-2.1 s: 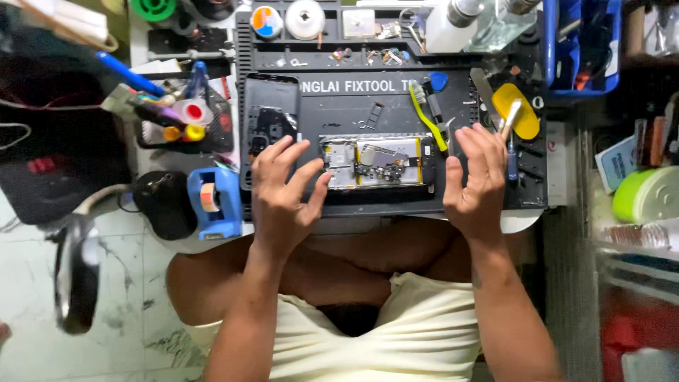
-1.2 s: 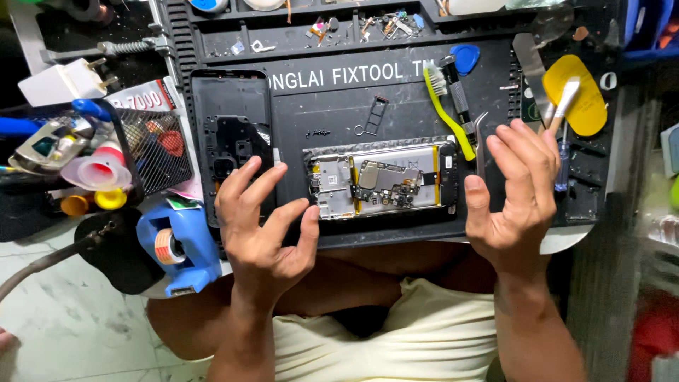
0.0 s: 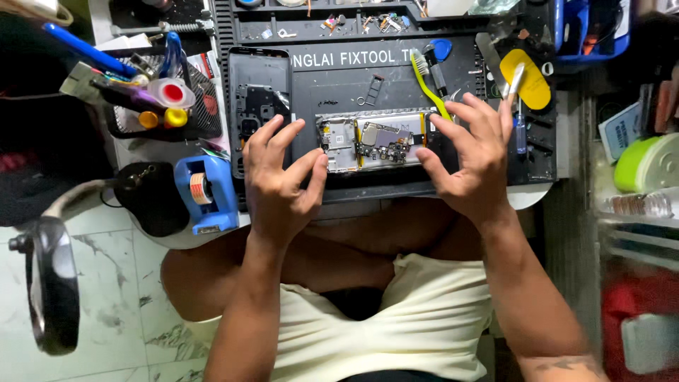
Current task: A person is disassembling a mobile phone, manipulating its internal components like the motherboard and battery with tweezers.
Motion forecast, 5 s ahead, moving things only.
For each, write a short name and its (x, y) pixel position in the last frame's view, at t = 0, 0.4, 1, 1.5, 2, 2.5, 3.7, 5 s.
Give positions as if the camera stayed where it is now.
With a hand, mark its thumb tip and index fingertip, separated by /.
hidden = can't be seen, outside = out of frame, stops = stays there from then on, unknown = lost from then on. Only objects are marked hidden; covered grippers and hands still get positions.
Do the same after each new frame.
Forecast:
phone motherboard: (384, 142) (383, 145) (406, 115) (423, 110) (400, 135) (405, 132) (409, 133) (420, 109)
black phone back cover: (261, 101) (261, 101) (261, 101) (261, 101) (261, 101) (270, 97) (335, 59) (326, 60)
left hand: (324, 153)/(319, 154) (323, 156)/(318, 157) (321, 156)/(317, 155) (316, 159)/(312, 145) (310, 143)/(254, 92) (300, 134)/(257, 76) (315, 98)/(319, 21) (367, 152)/(359, 123)
right hand: (416, 148)/(431, 118) (378, 164)/(393, 134) (418, 117)/(424, 101) (441, 108)/(450, 85) (421, 136)/(422, 113) (427, 134)/(430, 113) (429, 135)/(430, 114) (441, 109)/(450, 82)

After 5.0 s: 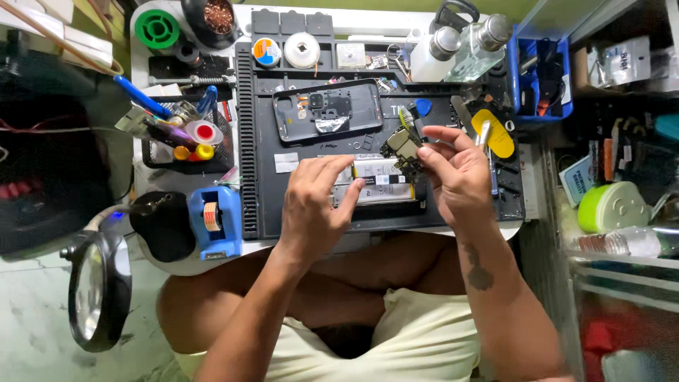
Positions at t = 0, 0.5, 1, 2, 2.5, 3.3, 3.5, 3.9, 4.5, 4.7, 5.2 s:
phone motherboard: (404, 151) (362, 92) (348, 95) (352, 105) stops
left hand: (360, 183)/(354, 159) (315, 186)/(313, 173) (318, 186)/(314, 173) (357, 210)/(327, 150) (355, 211)/(327, 149) (349, 212)/(324, 152) (349, 212)/(325, 151) (352, 212)/(329, 154) (354, 210)/(329, 158) stops
right hand: (421, 151)/(428, 130) (370, 88)/(364, 75) (351, 88)/(352, 77) (398, 203)/(419, 143) (396, 207)/(407, 155) (409, 181)/(410, 172) (424, 173)/(423, 162) (451, 164)/(443, 161) (426, 171)/(413, 164) (411, 175)/(406, 165) (410, 182)/(421, 175)

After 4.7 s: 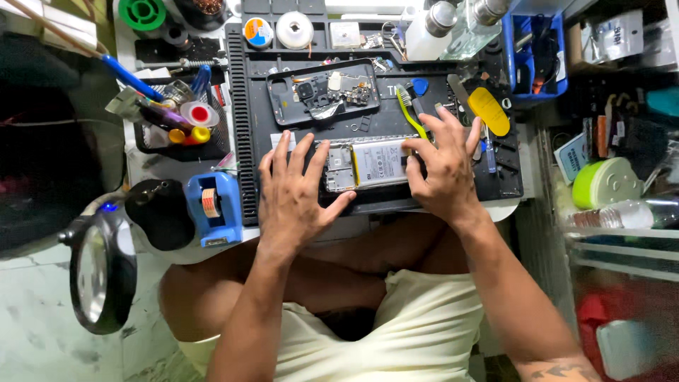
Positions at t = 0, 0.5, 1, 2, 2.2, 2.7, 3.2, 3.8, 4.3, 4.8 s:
left hand: (353, 195)/(327, 142) (353, 195)/(327, 144) (354, 196)/(328, 145) (405, 198)/(424, 152) (411, 192)/(429, 150) (426, 187)/(433, 149) (421, 185)/(429, 155) (360, 196)/(349, 142) (340, 193)/(328, 145) (326, 188)/(311, 149)
right hand: (412, 158)/(406, 148) (411, 164)/(422, 157) (426, 161)/(428, 160) (432, 156)/(434, 151) (433, 157)/(436, 152) (435, 158)/(439, 154) (438, 158)/(439, 155) (446, 165)/(469, 138) (434, 159)/(481, 131) (389, 187)/(390, 160)

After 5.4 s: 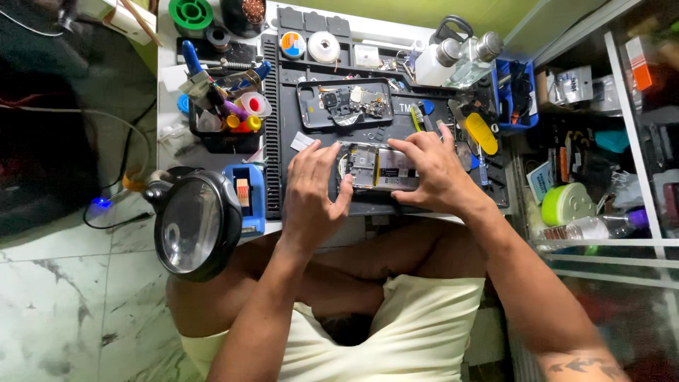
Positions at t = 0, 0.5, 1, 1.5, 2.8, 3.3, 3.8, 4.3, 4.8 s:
phone frame with battery: (390, 170) (387, 173) (445, 139) (408, 154) (383, 170) stops
left hand: (347, 177)/(338, 145) (346, 178)/(339, 145) (351, 182)/(347, 152) (357, 180)/(352, 153) (358, 202)/(364, 144) (383, 191)/(385, 145) (333, 160)/(328, 147) (376, 188)/(362, 157) (370, 195)/(359, 162)
right hand: (396, 195)/(390, 141) (400, 204)/(380, 146) (427, 156)/(446, 137) (410, 163)/(421, 150) (415, 193)/(429, 149) (412, 191)/(423, 148) (409, 190)/(424, 150) (407, 191)/(413, 160) (410, 194)/(418, 153)

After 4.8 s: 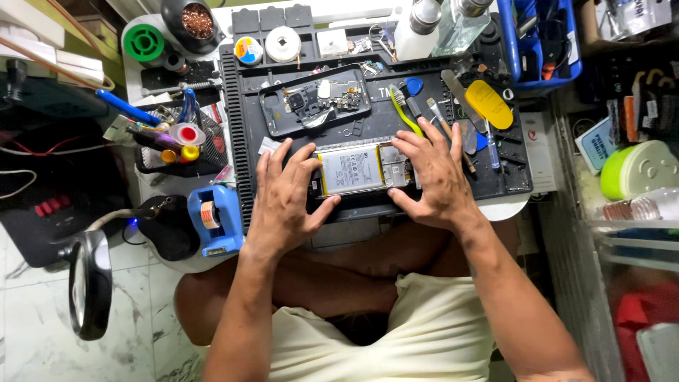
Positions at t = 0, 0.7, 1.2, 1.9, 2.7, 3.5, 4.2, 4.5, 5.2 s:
phone motherboard: (339, 95) (339, 95) (339, 95) (340, 95) (356, 171) stops
wooden-handled brush: (450, 134) (450, 134) (450, 134) (450, 134) (450, 134) (450, 134) (461, 115) (450, 116) (423, 141)
left hand: (338, 201)/(319, 167) (339, 206)/(318, 162) (329, 199)/(303, 154) (327, 198)/(301, 152) (334, 200)/(308, 153) (328, 157)/(323, 156) (348, 174)/(340, 145) (347, 179)/(335, 152) (341, 181)/(329, 154)
right hand: (391, 191)/(392, 144) (387, 193)/(395, 142) (369, 119)/(367, 97) (340, 108)/(339, 85) (356, 182)/(354, 161) (471, 142)/(474, 136) (466, 126)/(473, 130) (457, 132)/(455, 121) (414, 140)/(419, 141)

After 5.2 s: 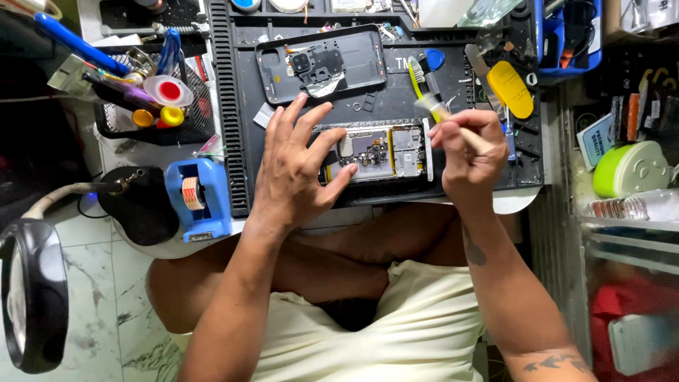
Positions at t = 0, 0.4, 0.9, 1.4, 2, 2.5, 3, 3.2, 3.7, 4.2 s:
wooden-handled brush: (456, 127) (448, 136) (428, 112) stops
curved metal tweezers: hidden hidden hidden (463, 123) (437, 131) (401, 145) (399, 149) (397, 152) stops
left hand: (354, 166)/(343, 133) (356, 167)/(342, 130) (355, 168)/(342, 132) (353, 170)/(340, 132) (358, 170)/(350, 127) (360, 166)/(366, 144) (359, 167)/(364, 146) (360, 167)/(364, 148) stops
right hand: (446, 125)/(450, 126) (441, 142)/(434, 128) (439, 153)/(453, 128) (462, 134)/(470, 133) (439, 136)/(435, 130) (404, 146)/(400, 138) (405, 149)/(402, 138) (405, 153)/(400, 144) (403, 155)/(398, 147) (399, 154)/(395, 149)

